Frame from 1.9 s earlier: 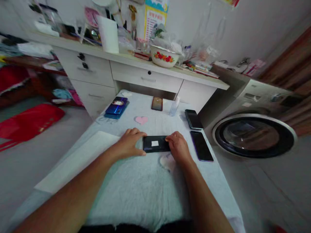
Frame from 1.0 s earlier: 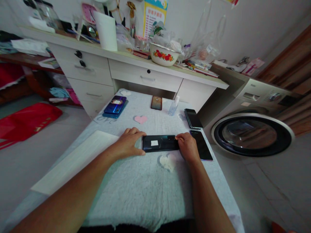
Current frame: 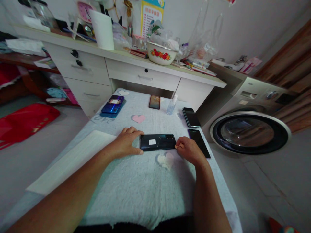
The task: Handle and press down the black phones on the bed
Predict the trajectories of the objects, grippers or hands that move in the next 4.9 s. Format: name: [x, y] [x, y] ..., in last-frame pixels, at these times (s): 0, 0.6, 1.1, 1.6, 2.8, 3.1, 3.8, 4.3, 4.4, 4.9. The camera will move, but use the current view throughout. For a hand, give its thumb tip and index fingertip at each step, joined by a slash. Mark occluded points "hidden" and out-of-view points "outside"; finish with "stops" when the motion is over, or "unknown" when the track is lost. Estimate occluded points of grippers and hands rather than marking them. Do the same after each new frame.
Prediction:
right hand: [180, 148]/[177, 148] [170, 149]/[167, 150] [156, 150]/[153, 152] [164, 148]/[160, 149] [165, 142]/[159, 141] [174, 138]/[169, 138] [167, 135]/[164, 137] [162, 134]/[159, 136] [167, 133]/[163, 134] [173, 133]/[170, 134]

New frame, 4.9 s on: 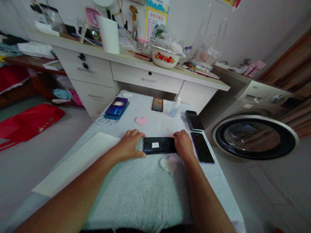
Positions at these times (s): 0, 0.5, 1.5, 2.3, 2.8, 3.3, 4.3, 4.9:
left hand: [145, 155]/[146, 139] [145, 156]/[146, 138] [145, 155]/[144, 131] [144, 156]/[145, 137] [144, 157]/[147, 138] [144, 156]/[147, 139] [139, 150]/[147, 139] [138, 145]/[147, 139]
right hand: [176, 136]/[173, 137] [160, 137]/[157, 139] [146, 143]/[142, 146] [145, 146]/[142, 150] [148, 143]/[143, 146] [158, 137]/[154, 138] [149, 151]/[143, 156] [148, 148]/[143, 154]

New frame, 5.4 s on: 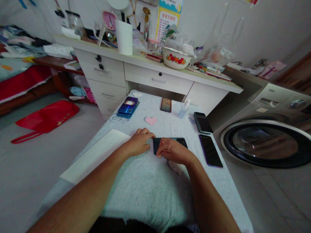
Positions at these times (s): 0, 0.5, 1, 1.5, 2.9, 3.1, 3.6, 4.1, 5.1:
left hand: [147, 146]/[156, 139] [154, 158]/[156, 138] [155, 156]/[156, 139] [155, 155]/[156, 139] stops
right hand: [163, 153]/[157, 159] [166, 150]/[161, 156] [167, 140]/[163, 141] [167, 148]/[162, 151] [174, 138]/[171, 139] [177, 138]/[174, 139] [175, 146]/[170, 147] [169, 152]/[165, 155] [191, 149]/[187, 151]

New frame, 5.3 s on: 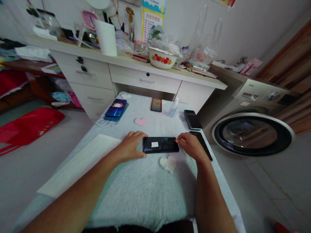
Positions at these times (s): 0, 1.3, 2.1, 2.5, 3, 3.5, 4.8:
black phone with white sticker: [161, 145] [163, 137] [160, 138] [161, 139] stops
left hand: [145, 156]/[149, 138] [151, 141]/[150, 142] [149, 138]/[149, 141] [149, 140]/[150, 141] [146, 141]/[148, 142] [146, 141]/[148, 141] [148, 142]/[150, 144]
right hand: [180, 141]/[177, 141] [182, 131]/[182, 133] [181, 131]/[180, 132] [182, 132]/[180, 131] [182, 131]/[180, 132] [177, 134]/[172, 132] [158, 138]/[153, 137]

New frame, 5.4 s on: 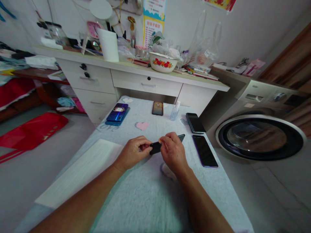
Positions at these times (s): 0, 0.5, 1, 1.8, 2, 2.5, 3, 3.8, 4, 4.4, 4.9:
right hand: [164, 144]/[158, 142] [165, 144]/[158, 139] [153, 148]/[147, 146] [179, 138]/[174, 136] [180, 137]/[176, 135] [164, 142]/[159, 139] [153, 146]/[147, 146] [177, 138]/[171, 136] [179, 136]/[174, 135] [166, 140]/[161, 139] [153, 145]/[146, 145]

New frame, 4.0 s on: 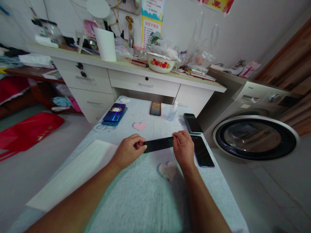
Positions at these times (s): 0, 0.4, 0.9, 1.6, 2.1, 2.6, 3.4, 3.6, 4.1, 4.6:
right hand: [176, 137]/[171, 135] [163, 141]/[157, 139] [149, 146]/[143, 146] [169, 140]/[164, 138] [177, 137]/[172, 137] [162, 143]/[157, 140] [153, 148]/[146, 147] [152, 149]/[145, 147] [158, 146]/[152, 143] [154, 147]/[147, 145]

